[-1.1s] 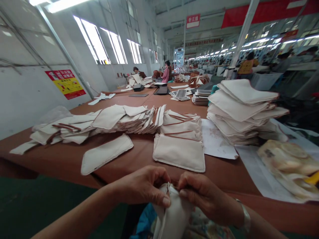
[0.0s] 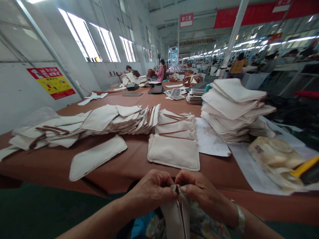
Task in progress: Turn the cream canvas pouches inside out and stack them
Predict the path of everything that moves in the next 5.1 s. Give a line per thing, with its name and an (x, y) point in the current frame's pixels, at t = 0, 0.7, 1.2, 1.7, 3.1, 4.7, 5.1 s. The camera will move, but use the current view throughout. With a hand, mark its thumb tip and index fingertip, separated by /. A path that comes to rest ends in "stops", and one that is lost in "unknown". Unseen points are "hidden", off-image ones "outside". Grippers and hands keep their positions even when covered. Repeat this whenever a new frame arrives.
cream canvas pouch with brown trim: (176, 216) (178, 221) (178, 226) (176, 230) (180, 222) hidden (230, 96)
left hand: (182, 193)/(175, 198) (177, 194)/(172, 200) (176, 200)/(179, 201) (181, 196)/(174, 204) (176, 192)/(175, 198) (181, 143)/(182, 137) (189, 144)/(191, 143)
right hand: (180, 189)/(179, 193) (181, 191)/(179, 193) (189, 202)/(179, 200) (196, 212)/(184, 197) (186, 199)/(192, 210) unknown

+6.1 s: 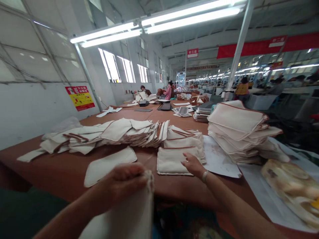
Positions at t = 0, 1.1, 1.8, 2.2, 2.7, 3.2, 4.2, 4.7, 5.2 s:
cream canvas pouch with brown trim: hidden (182, 208) (186, 200) (184, 200) (188, 204) (193, 207) (193, 212) (201, 216) (199, 216)
right hand: (180, 157)/(179, 154) (192, 192)/(189, 197) (199, 187)/(195, 189) (195, 179)/(194, 188) (192, 193)/(196, 197) (194, 191)/(198, 198) (204, 205)/(199, 205) (201, 195)/(206, 212) (203, 199)/(209, 212)

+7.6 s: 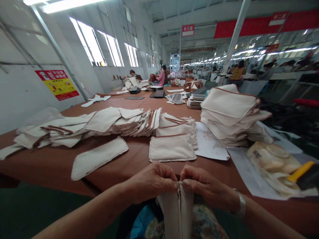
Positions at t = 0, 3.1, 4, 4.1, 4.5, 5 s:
cream canvas pouch with brown trim: (176, 211) outside (194, 217) (195, 220) (194, 212) (192, 224)
right hand: (184, 182)/(185, 187) outside/(243, 227) (195, 188)/(200, 198) (194, 189)/(199, 199) (204, 197)/(208, 208) (195, 193)/(200, 204)

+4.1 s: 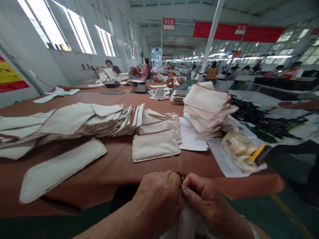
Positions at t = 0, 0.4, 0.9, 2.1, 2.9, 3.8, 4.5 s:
cream canvas pouch with brown trim: (183, 222) (183, 215) (182, 229) (177, 217) (178, 218) (183, 217) (179, 219)
left hand: (175, 190)/(176, 194) (169, 184)/(171, 192) (173, 195)/(177, 200) (175, 179)/(179, 179) (170, 194)/(173, 206) (171, 192)/(171, 196) (171, 194)/(169, 194)
right hand: (181, 189)/(186, 198) (193, 197)/(196, 206) (183, 194)/(188, 204) (184, 192)/(187, 198) (180, 191)/(183, 195) (181, 191)/(174, 193) (184, 198)/(183, 206)

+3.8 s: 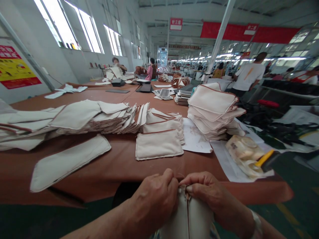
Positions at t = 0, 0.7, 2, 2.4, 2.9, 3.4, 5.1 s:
cream canvas pouch with brown trim: (186, 216) (183, 218) (182, 224) (180, 233) (186, 229) (186, 226) (216, 91)
left hand: (174, 191)/(174, 195) (175, 193)/(173, 193) (182, 203)/(182, 206) (188, 202)/(179, 210) (189, 206)/(179, 213) (193, 208)/(179, 209) (171, 130)/(171, 126)
right hand: (185, 191)/(178, 192) (188, 198)/(187, 206) (188, 197)/(187, 203) (196, 215)/(188, 217) (196, 200)/(202, 219) (192, 197)/(195, 204) (204, 113)/(203, 114)

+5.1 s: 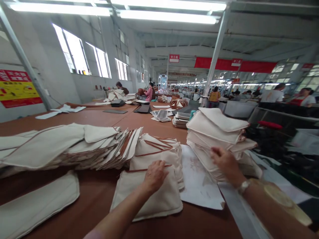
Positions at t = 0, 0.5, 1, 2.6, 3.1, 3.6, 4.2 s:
cream canvas pouch with brown trim: (147, 193) (164, 224) hidden hidden outside hidden hidden
left hand: (166, 172)/(166, 166) (174, 209)/(176, 215) unknown
right hand: (210, 153)/(209, 153) (187, 200)/(178, 181) unknown

